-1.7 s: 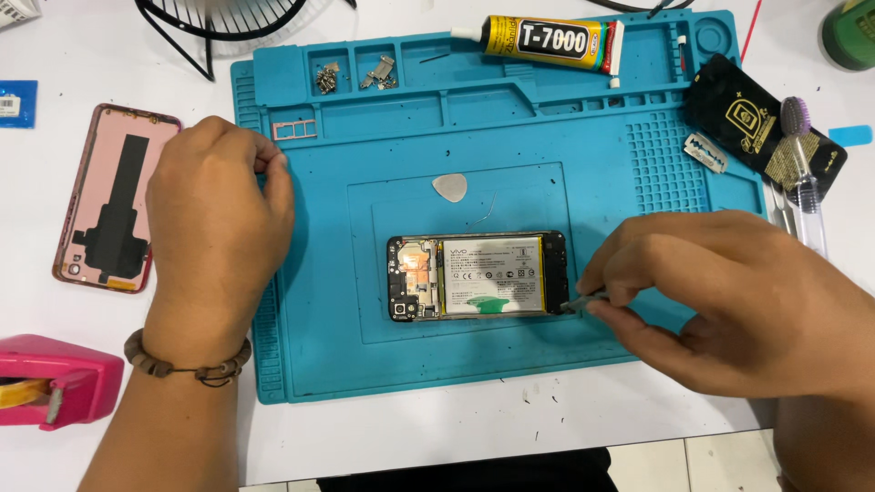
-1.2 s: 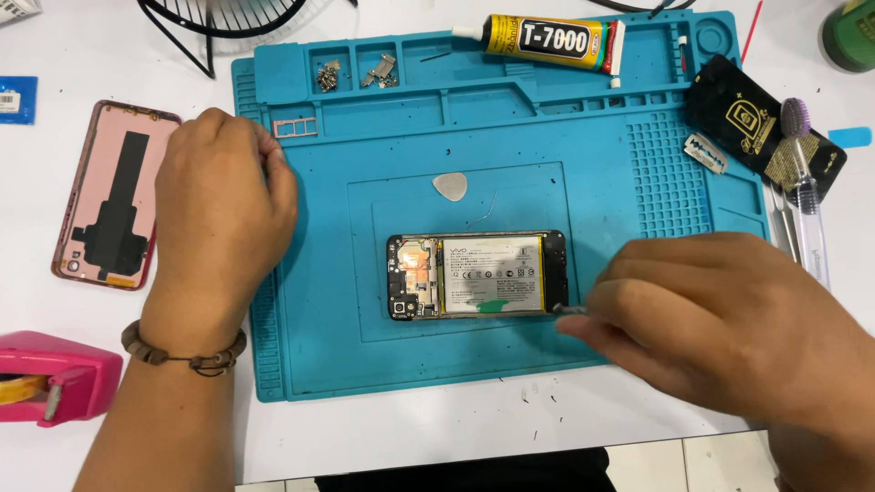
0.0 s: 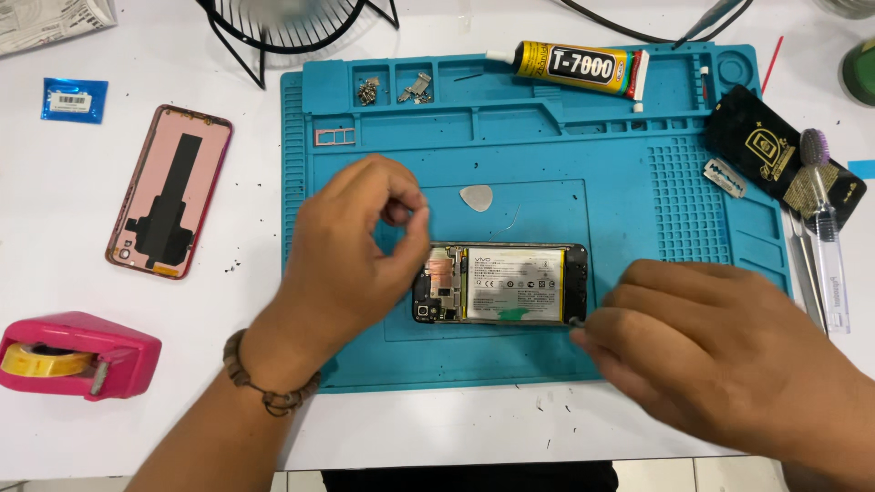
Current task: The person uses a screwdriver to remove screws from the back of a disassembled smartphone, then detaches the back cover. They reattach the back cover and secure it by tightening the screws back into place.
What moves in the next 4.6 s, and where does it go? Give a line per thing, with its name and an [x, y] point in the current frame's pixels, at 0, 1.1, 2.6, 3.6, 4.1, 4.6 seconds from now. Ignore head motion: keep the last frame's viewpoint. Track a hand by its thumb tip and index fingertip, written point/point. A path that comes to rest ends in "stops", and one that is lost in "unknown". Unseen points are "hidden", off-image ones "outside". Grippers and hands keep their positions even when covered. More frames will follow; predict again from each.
silver precision screwdriver: [578, 323] [649, 290] [629, 315] [620, 322] stops
left hand: [415, 211]/[415, 217] [498, 269]/[484, 234] [525, 310]/[523, 248] [519, 304]/[518, 252] stops
right hand: [584, 346]/[601, 335] [643, 326]/[722, 300] [646, 331]/[672, 317] [618, 329]/[674, 330] [604, 362]/[598, 295] [592, 349]/[621, 316]

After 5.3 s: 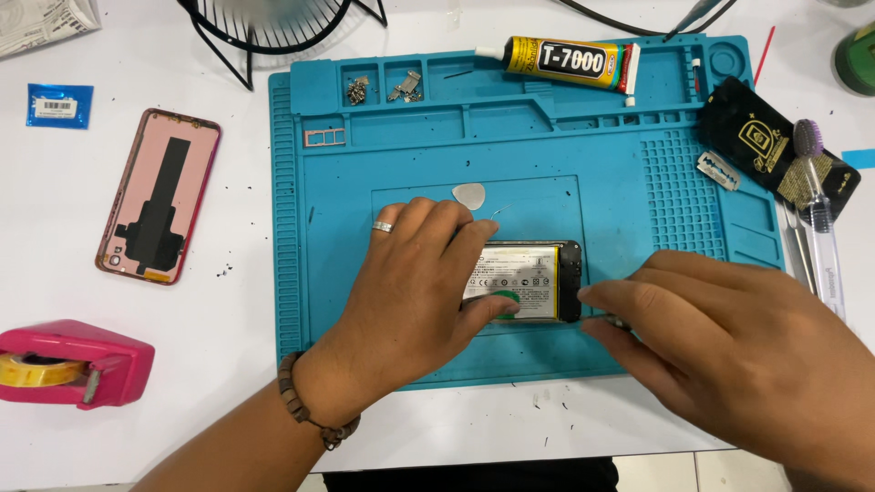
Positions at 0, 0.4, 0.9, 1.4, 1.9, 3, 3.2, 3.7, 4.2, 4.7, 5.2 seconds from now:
opened smartphone: [496, 283] [497, 284] [495, 283] [487, 292] [496, 250] [483, 256] stops
silver precision screwdriver: [615, 321] [619, 290] [597, 208] stops
left hand: [508, 307]/[487, 234] [510, 313]/[483, 256] [498, 302]/[471, 252] [448, 273]/[457, 183] [482, 286]/[428, 134] [462, 306]/[453, 169] stops
right hand: [593, 331]/[601, 297] [628, 315]/[632, 293] [595, 213]/[594, 174] [543, 294]/[491, 260] [525, 320]/[489, 226] [495, 337]/[470, 254] stops

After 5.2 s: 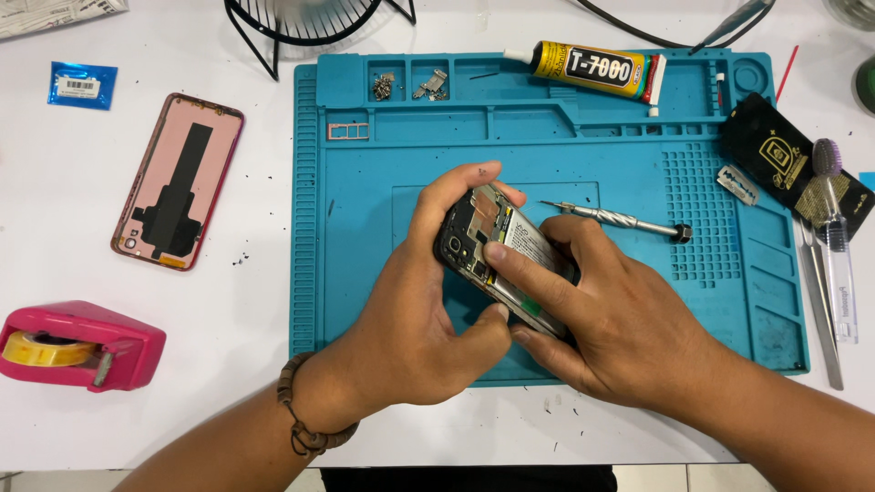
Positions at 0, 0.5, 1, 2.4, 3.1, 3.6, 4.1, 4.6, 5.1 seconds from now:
opened smartphone: [509, 258] [509, 258] [509, 259] [513, 260] [506, 259] [504, 259] [541, 241] [524, 246] [513, 242]
left hand: [496, 304]/[498, 171] [496, 302]/[494, 174] [493, 303]/[495, 173] [497, 304]/[486, 172] [490, 302]/[484, 174] [490, 303]/[488, 174] [487, 267]/[452, 146] [478, 248]/[462, 161] [390, 238]/[381, 123]
right hand: [516, 334]/[498, 249] [518, 334]/[500, 249] [518, 333]/[499, 248] [547, 326]/[512, 237] [535, 326]/[509, 239] [527, 326]/[504, 242] [601, 283]/[524, 200] [575, 306]/[503, 243] [578, 274]/[543, 224]

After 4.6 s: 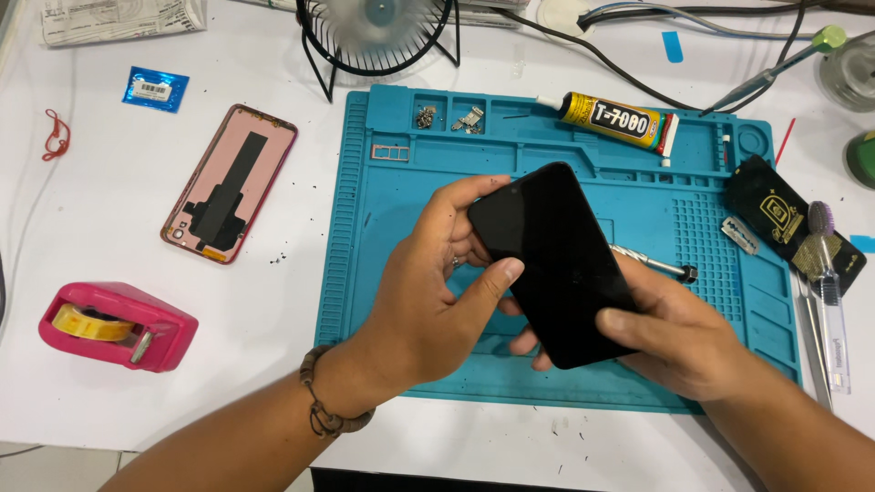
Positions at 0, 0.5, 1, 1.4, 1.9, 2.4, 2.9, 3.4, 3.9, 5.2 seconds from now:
opened smartphone: [554, 265] [540, 263] [512, 295] [511, 292] [513, 292] [498, 295] [513, 296] stops
pink tape dispenser: [119, 325] [119, 325] [119, 325] [119, 325] [119, 325] [119, 325] [119, 325] [64, 354] [136, 339] [197, 325]
left hand: [513, 263]/[505, 187] [443, 245]/[449, 147] [517, 344]/[529, 269] [528, 342]/[535, 266] [520, 297]/[531, 253] [505, 287]/[514, 245] [136, 389]/[42, 382] [90, 399]/[34, 380] [161, 381]/[165, 365] [595, 303]/[580, 310]
right hand: [601, 319]/[532, 262] [595, 299]/[568, 250] [557, 317]/[536, 273] [556, 331]/[554, 267] [560, 311]/[563, 292] [546, 307]/[543, 278] [320, 387]/[300, 370] [77, 360]/[100, 374] [210, 375]/[232, 377] [605, 307]/[598, 320]

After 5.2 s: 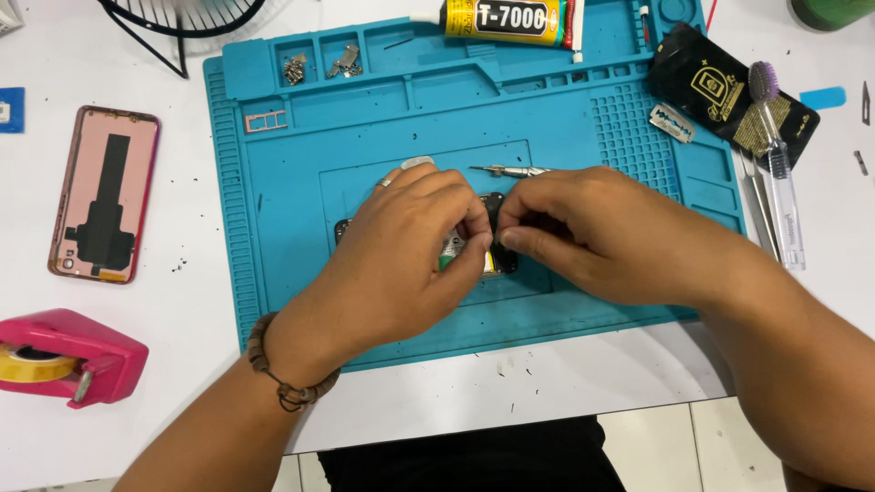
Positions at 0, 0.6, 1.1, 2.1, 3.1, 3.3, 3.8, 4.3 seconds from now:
piece of clear tape: [492, 236] [472, 195] [478, 181] [467, 235] [467, 235] [466, 234] [471, 238] hidden
left hand: [486, 238]/[474, 250] [441, 195]/[446, 204] [452, 200]/[462, 202] [453, 269]/[459, 268] [464, 309]/[486, 261] [474, 319]/[483, 259] [478, 321]/[481, 259] [465, 313]/[468, 260]
right hand: [509, 239]/[508, 254] [508, 209]/[488, 178] [521, 170]/[507, 184] [488, 246]/[495, 251] [492, 246]/[498, 253] [486, 245]/[493, 250] [486, 239]/[499, 240] [482, 278]/[467, 199]

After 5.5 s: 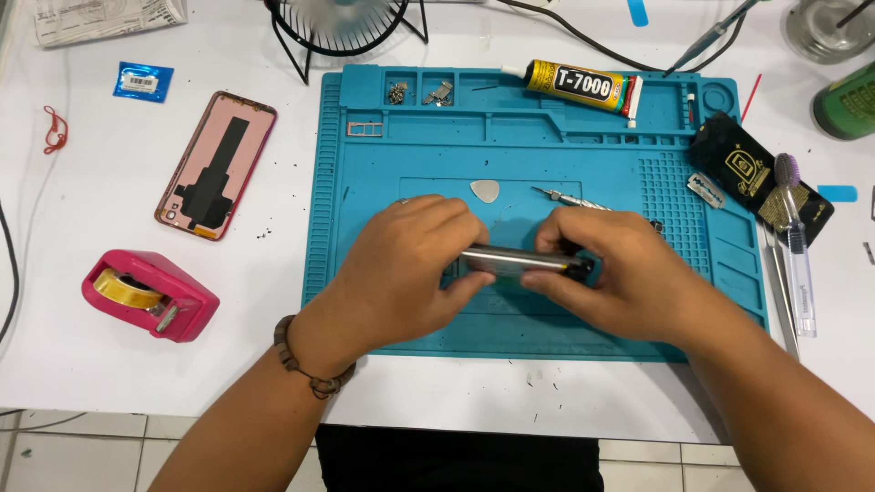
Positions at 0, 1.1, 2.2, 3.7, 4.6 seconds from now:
opened smartphone: [506, 262] [530, 219] [539, 249] [491, 271] [465, 288]
pink phone back cover: [215, 165] [220, 153] [483, 259] [472, 230] [460, 259]
left hand: [489, 276]/[473, 257] [236, 206]/[184, 156] [464, 297]/[441, 182] [428, 276]/[422, 200] [418, 271]/[444, 256]
right hand: [527, 281]/[549, 265] [562, 302]/[527, 195] [545, 321]/[549, 216] [511, 307]/[494, 223] [471, 330]/[469, 246]

